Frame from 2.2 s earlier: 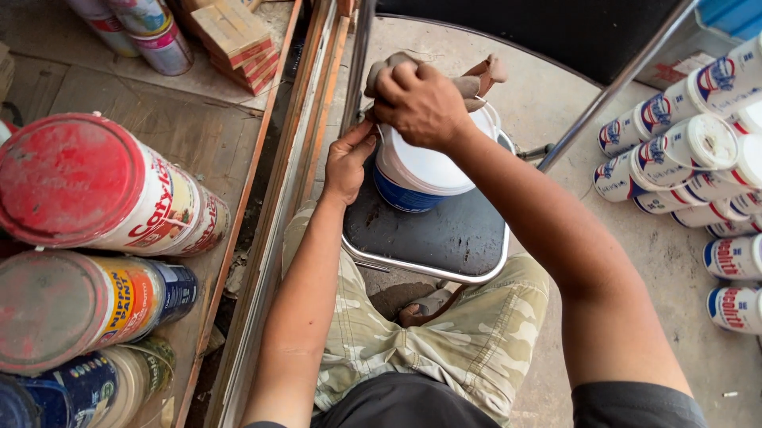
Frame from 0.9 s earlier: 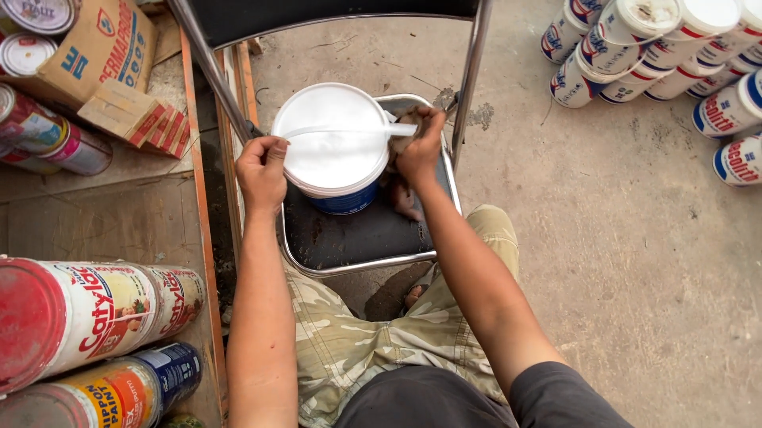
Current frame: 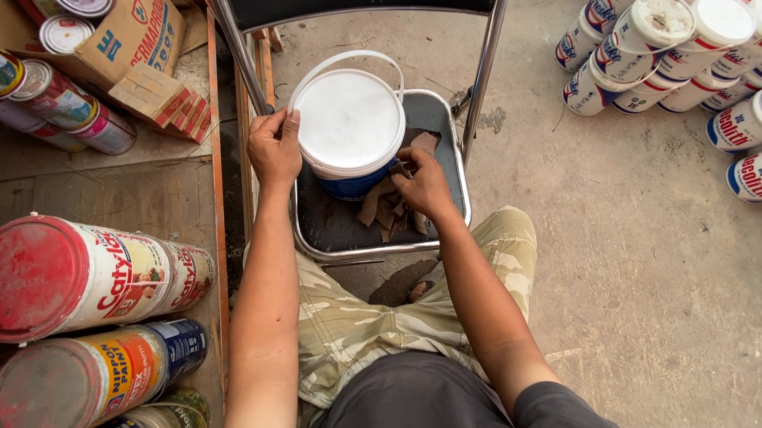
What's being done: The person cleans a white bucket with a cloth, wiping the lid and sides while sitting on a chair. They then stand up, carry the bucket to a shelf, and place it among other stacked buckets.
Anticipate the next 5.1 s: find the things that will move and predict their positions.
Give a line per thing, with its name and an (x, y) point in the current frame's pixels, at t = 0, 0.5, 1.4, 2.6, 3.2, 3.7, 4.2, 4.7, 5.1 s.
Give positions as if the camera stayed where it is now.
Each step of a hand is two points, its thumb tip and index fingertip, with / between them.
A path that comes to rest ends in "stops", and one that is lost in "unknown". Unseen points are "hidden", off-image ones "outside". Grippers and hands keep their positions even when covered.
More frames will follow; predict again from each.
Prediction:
white paint bucket with lid and handle: (350, 131) (347, 133) (340, 149) (348, 131) (346, 133) (346, 130) (349, 129) (349, 138) (348, 139)
left hand: (293, 111)/(288, 108) (294, 116)/(290, 115) (304, 125)/(309, 117) (308, 93)/(307, 90) (303, 91)/(300, 96) (303, 100)/(298, 109) (326, 158)/(327, 177) (319, 82)/(310, 93) (321, 73)/(309, 104)
right hand: (395, 177)/(397, 155) (379, 136)/(386, 119) (340, 71)/(336, 72) (349, 180)/(350, 174) (357, 176)/(392, 168) (384, 151)/(401, 133) (376, 70)/(373, 75) (368, 132)/(378, 104) (380, 88)/(389, 98)

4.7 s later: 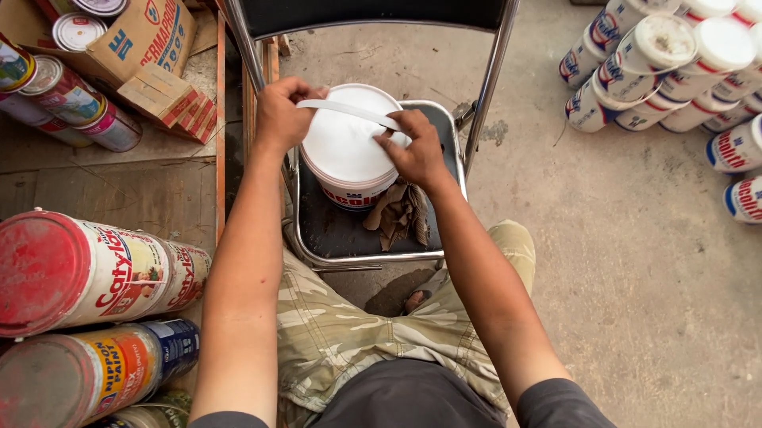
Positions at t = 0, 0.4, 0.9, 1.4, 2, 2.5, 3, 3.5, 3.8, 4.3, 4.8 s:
white paint bucket with lid and handle: (354, 145) (353, 147) (351, 140) (354, 122) outside outside outside outside outside outside hidden
left hand: (327, 90)/(318, 100) (330, 81)/(316, 110) (332, 88)/(298, 114) (319, 65)/(301, 105) outside outside outside unknown
right hand: (373, 141)/(384, 114) (387, 98)/(395, 109) (378, 103)/(403, 117) (386, 89)/(405, 107) outside outside outside outside outside outside unknown

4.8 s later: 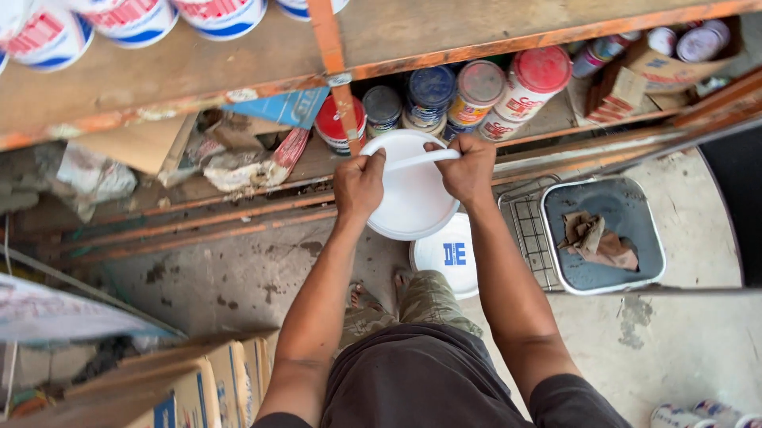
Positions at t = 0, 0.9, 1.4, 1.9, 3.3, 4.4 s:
white paint bucket with lid and handle: (408, 185) outside outside outside outside outside
left hand: (379, 153)/(383, 176) outside outside outside outside outside
right hand: (431, 145)/(448, 160) outside outside outside outside outside

